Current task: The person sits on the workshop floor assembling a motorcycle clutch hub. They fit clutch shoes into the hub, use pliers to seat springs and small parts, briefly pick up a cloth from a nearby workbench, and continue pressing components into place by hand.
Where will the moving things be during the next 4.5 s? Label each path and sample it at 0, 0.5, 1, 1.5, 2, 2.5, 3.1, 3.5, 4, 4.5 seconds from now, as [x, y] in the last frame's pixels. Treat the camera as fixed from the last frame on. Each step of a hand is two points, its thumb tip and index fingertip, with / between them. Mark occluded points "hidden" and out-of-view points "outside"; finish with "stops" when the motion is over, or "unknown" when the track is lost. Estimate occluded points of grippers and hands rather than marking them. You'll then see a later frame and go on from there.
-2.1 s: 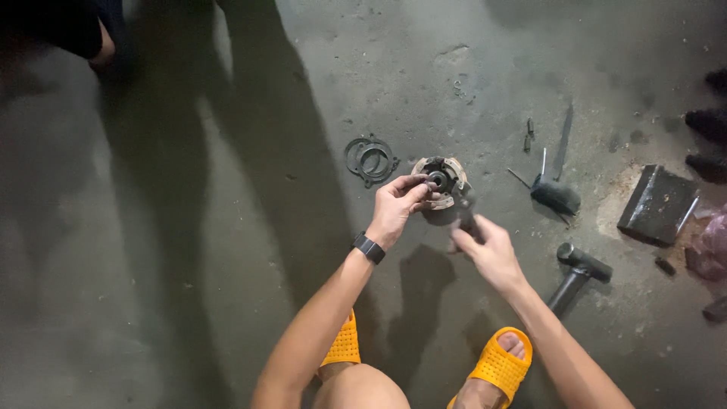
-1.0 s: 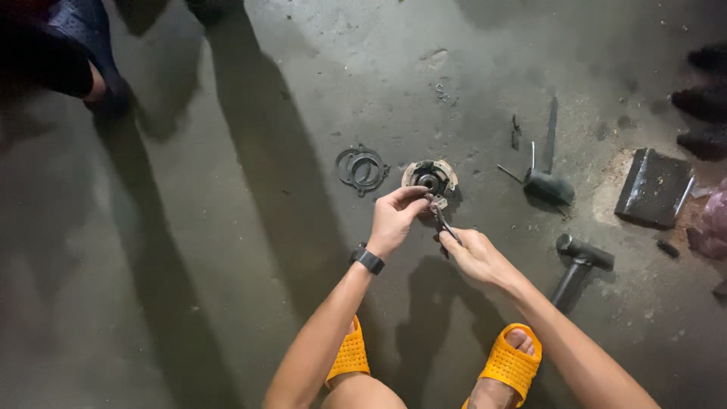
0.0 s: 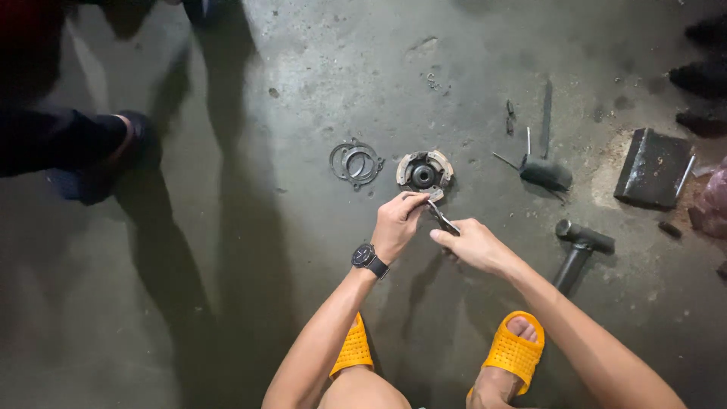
black-handled pliers: [443, 220] [437, 221] [444, 229] [439, 228] [440, 227] [441, 225] [444, 225] [442, 223] [471, 223] [476, 226]
small dark coil spring: [427, 200] [427, 198] [411, 198] [418, 196] hidden hidden hidden hidden hidden [409, 144]
small dark coil spring: [509, 125] [509, 125] [509, 125] [509, 125] [509, 125] [509, 125] [509, 125] [509, 125] [509, 125] [468, 131]
left hand: [424, 206]/[427, 196] [420, 203]/[425, 193] [409, 204]/[410, 191] [407, 193]/[412, 186] [419, 208]/[422, 197] [419, 208]/[423, 198] [425, 205]/[427, 196] [431, 205]/[434, 195] [445, 159]/[451, 148] [460, 154]/[458, 141]
right hand: [435, 235]/[448, 249] [429, 236]/[436, 246] [444, 241]/[451, 257] [435, 236]/[442, 252] [437, 234]/[450, 244] [437, 233]/[447, 247] [430, 241]/[441, 253] [434, 238]/[442, 252] [468, 232]/[452, 236] [474, 235]/[459, 240]

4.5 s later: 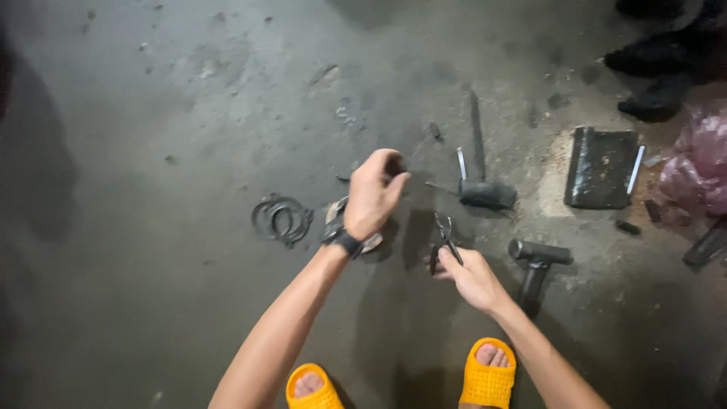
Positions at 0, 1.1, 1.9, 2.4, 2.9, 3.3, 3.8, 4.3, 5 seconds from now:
black-handled pliers: [445, 240] [385, 256] [386, 257] [387, 254] [386, 255] [387, 258] [399, 260] [388, 263] [385, 260]
small dark coil spring: [398, 167] [339, 238] [347, 245] [351, 258] hidden hidden hidden [346, 246] [351, 251]
left hand: [407, 177]/[403, 162] [344, 227]/[350, 210] [342, 229]/[349, 216] [359, 246]/[360, 234] [363, 245]/[362, 233] [360, 244]/[363, 233] [337, 235]/[339, 225] [350, 238]/[351, 224] [356, 246]/[360, 232]
right hand: [445, 251]/[432, 257] [382, 266]/[397, 277] [382, 267]/[399, 271] [385, 265]/[403, 271] [378, 269]/[393, 282] [375, 276]/[391, 284] [398, 272]/[408, 286] [387, 274]/[405, 281] [385, 271]/[403, 279]

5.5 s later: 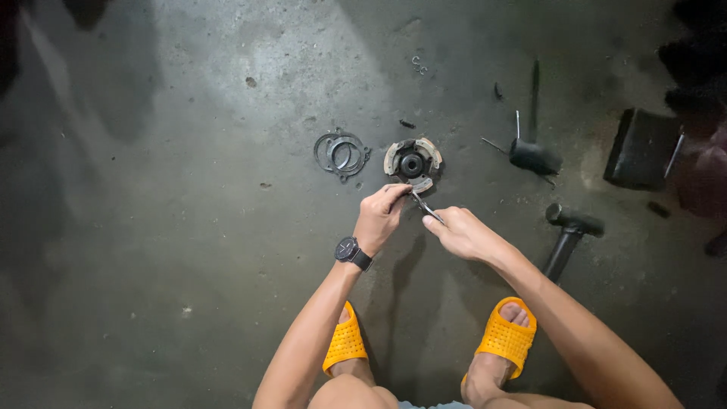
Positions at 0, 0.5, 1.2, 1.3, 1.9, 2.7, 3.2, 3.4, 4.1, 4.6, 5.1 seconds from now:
black-handled pliers: [427, 209] [430, 211] [439, 197] [445, 198] [478, 189] [428, 189] [422, 188] [422, 191] [424, 187] [421, 187] [425, 193]
small dark coil spring: [411, 191] hidden hidden hidden [372, 112] stops
small dark coil spring: [498, 91] [498, 91] [498, 91] [498, 91] [441, 114] [386, 136] [379, 149] [379, 157] [383, 155] [379, 153] [376, 152]
left hand: [404, 197]/[408, 187] [410, 193]/[413, 181] [410, 159]/[413, 149] [403, 137]/[400, 128] [485, 67]/[486, 57] [386, 152]/[394, 144] [395, 162]/[403, 152] [401, 174]/[404, 161] [404, 172]/[408, 159] [401, 169]/[406, 157] [393, 169]/[400, 154]
right hand: [425, 219]/[438, 228] [419, 233]/[432, 234] [437, 209]/[440, 224] [443, 207]/[443, 226] [475, 197]/[465, 205] [427, 196]/[429, 214] [419, 197]/[430, 213] [420, 200]/[436, 213] [418, 193]/[426, 217] [411, 200]/[424, 215] [427, 205]/[434, 223]

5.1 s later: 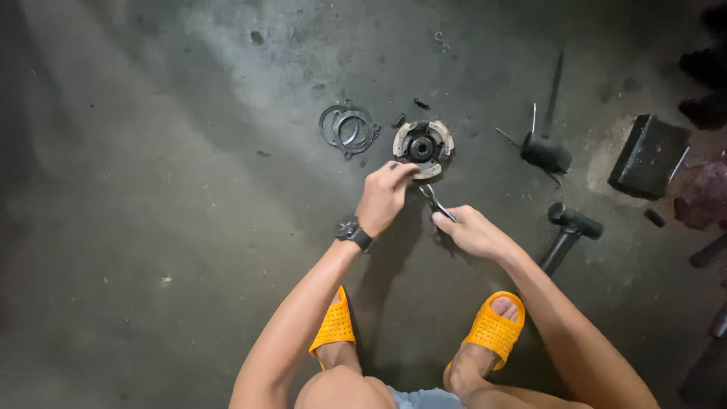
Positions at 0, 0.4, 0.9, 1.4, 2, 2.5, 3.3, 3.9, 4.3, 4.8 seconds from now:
round clutch hub with three shoes: [423, 149] [423, 149] [423, 149] [423, 149] [423, 149] [423, 149] [423, 149] [422, 162] [412, 162] [414, 158]
black-handled pliers: [436, 204] [435, 209] [435, 211] [434, 210] [436, 207] [435, 203] [454, 182] [461, 148] [485, 173] [478, 171]
small dark coil spring: [415, 172] [412, 169] [416, 182] [421, 190] hidden hidden [438, 201] [403, 182] [422, 175] [449, 163]
left hand: [410, 179]/[421, 165] [410, 176]/[409, 166] [410, 183]/[414, 174] [417, 195]/[420, 184] [419, 190]/[424, 178] [416, 184]/[423, 175] [430, 203]/[428, 195] [400, 189]/[397, 188] [419, 188]/[418, 177] [420, 181]/[422, 173]
right hand: [438, 218]/[442, 236] [433, 220]/[438, 238] [431, 220]/[441, 232] [432, 219]/[446, 231] [421, 225]/[435, 238] [423, 218]/[437, 232] [446, 199]/[442, 201] [454, 155]/[457, 150] [482, 176]/[484, 163] [460, 157]/[461, 155]

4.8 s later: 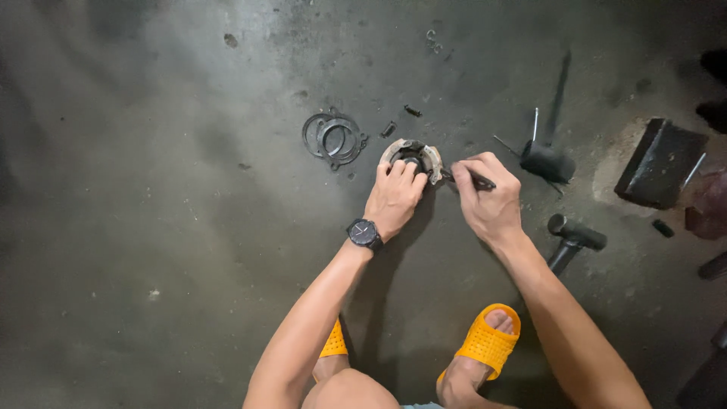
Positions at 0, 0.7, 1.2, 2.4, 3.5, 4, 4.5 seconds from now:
round clutch hub with three shoes: [410, 166] [421, 178] [432, 174] [422, 183] [433, 193] stops
black-handled pliers: [477, 181] [465, 180] [476, 222] [502, 192] [477, 230] [473, 241] [466, 241]
small dark coil spring: [412, 110] [412, 110] [412, 110] [412, 110] [412, 110] [435, 175] [455, 228]
small dark coil spring: [389, 130] [389, 130] [420, 161] [455, 188] hidden hidden hidden
left hand: [418, 188]/[420, 180] [411, 214]/[389, 182] [421, 167]/[419, 150] [430, 205]/[429, 196] [426, 214]/[398, 177] [438, 196]/[439, 183] [434, 224]/[433, 218]
right hand: [458, 166]/[459, 163] [451, 177]/[449, 165] [468, 201]/[462, 195] [480, 173]/[473, 175] [465, 211]/[462, 198] [463, 220]/[456, 214] [450, 224]/[445, 225]

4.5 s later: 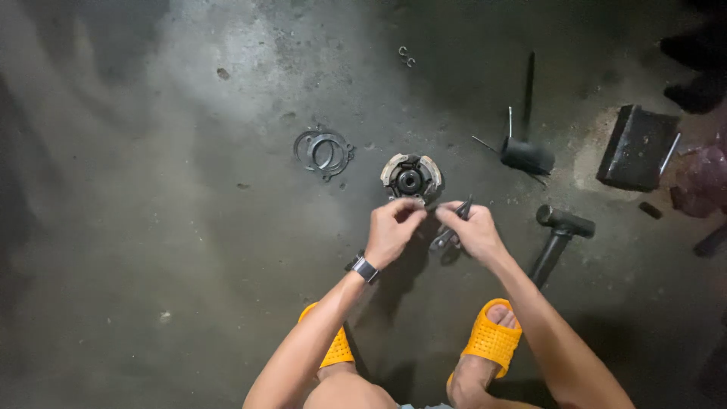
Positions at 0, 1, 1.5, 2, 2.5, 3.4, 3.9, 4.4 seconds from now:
round clutch hub with three shoes: [410, 181] [406, 180] [429, 188] [421, 208] [438, 204] [426, 205] stops
black-handled pliers: [453, 227] [446, 194] [530, 187] [508, 197] stops
thin screwdriver: [501, 155] [501, 155] [501, 155] [504, 169] [472, 206] [440, 229] [433, 236] [421, 239]
left hand: [423, 215]/[422, 209] [418, 201]/[418, 194] [427, 224]/[409, 166] [420, 237]/[414, 178] [395, 205]/[394, 191] [412, 215]/[402, 182] [407, 212]/[401, 185] [408, 208]/[406, 186]
right hand: [440, 214]/[436, 215] [424, 180]/[427, 177] [527, 179]/[533, 178] [512, 184]/[523, 182] [480, 214]/[480, 202] [449, 239]/[449, 233] [437, 245]/[433, 239] [422, 244]/[421, 241]

